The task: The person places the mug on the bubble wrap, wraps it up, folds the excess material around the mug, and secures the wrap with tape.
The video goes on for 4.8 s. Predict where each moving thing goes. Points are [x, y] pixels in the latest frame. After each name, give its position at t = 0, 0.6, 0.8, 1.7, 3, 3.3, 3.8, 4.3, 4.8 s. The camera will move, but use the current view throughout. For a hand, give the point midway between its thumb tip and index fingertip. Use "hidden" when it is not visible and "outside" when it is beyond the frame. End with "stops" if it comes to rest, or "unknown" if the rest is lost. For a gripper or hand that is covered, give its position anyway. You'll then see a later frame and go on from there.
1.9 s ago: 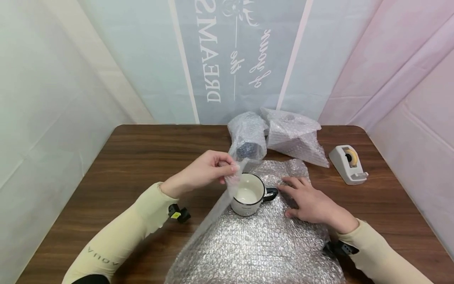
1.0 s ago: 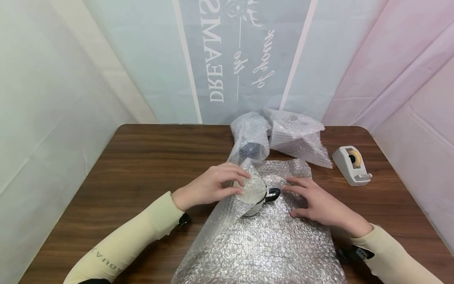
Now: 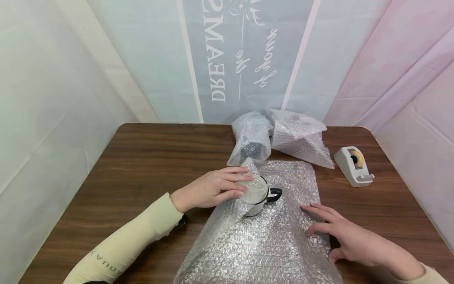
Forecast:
bubble wrap sheet: [260, 229] [261, 228] [261, 228] [246, 213] [243, 211] [244, 211] [243, 210] [245, 207] [244, 204]
right hand: [324, 253] [317, 229] [323, 230] [297, 191] [301, 195] [307, 187] [304, 171] [301, 173] [307, 176]

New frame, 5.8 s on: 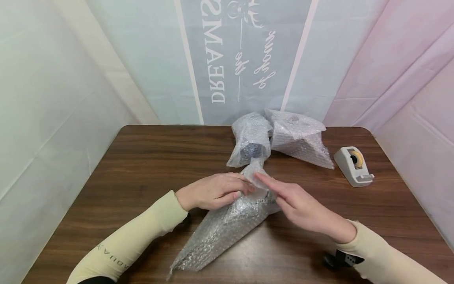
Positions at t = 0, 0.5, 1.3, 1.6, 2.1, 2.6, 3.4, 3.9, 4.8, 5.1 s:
bubble wrap sheet: [236, 211] [234, 212] [233, 212] [233, 212] [233, 212] [232, 211] [236, 199] [242, 195] [249, 197] [249, 198]
left hand: [249, 196] [244, 197] [221, 205] [210, 212] [210, 222] [210, 208] [225, 172] [241, 164] [262, 174] [264, 177]
right hand: [272, 186] [260, 197] [258, 201] [257, 202] [257, 201] [255, 203] [254, 195] [254, 191] [268, 179] [263, 180]

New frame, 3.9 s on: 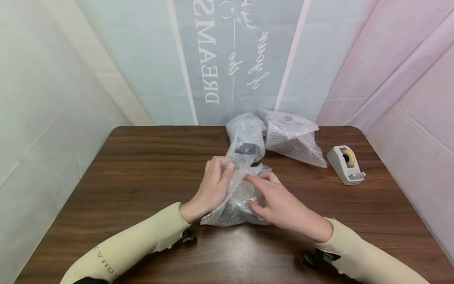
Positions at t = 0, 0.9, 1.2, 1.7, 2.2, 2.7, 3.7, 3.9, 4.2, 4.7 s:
left hand: [235, 165] [257, 175] [259, 178] [262, 191] stops
right hand: [249, 191] [262, 179] [257, 180] [262, 180] [297, 168] [346, 161] [364, 165] [362, 166] [362, 169] [386, 162]

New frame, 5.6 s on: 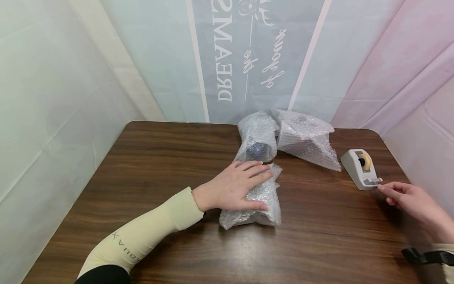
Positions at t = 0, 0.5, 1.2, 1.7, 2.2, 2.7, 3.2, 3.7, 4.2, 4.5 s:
piece of clear tape: [377, 185] [374, 185] [347, 192] [280, 188] [268, 187] [267, 189] [270, 192] hidden hidden hidden
right hand: [386, 193] [384, 192] [355, 196] [290, 194] [275, 194] [278, 197] [283, 201] [286, 209] [286, 196] [275, 198]

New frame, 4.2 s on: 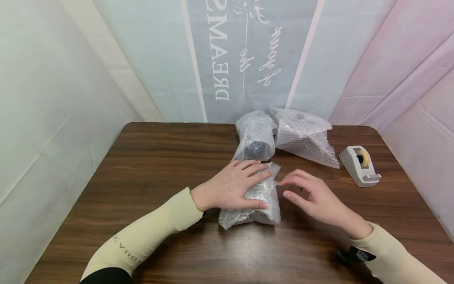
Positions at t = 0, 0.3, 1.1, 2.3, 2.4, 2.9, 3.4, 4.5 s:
white mug with black handle: hidden hidden [252, 193] [225, 195] [219, 195] [199, 192] [195, 183] hidden
bubble wrap sheet: [253, 196] [252, 196] [252, 196] [226, 198] [220, 197] [202, 194] [197, 184] hidden
left hand: [274, 191] [274, 191] [263, 178] [220, 200] [218, 200] [209, 196] [200, 180] unknown
right hand: [284, 195] [273, 197] [282, 187] [246, 200] [241, 200] [215, 213] [219, 217] unknown

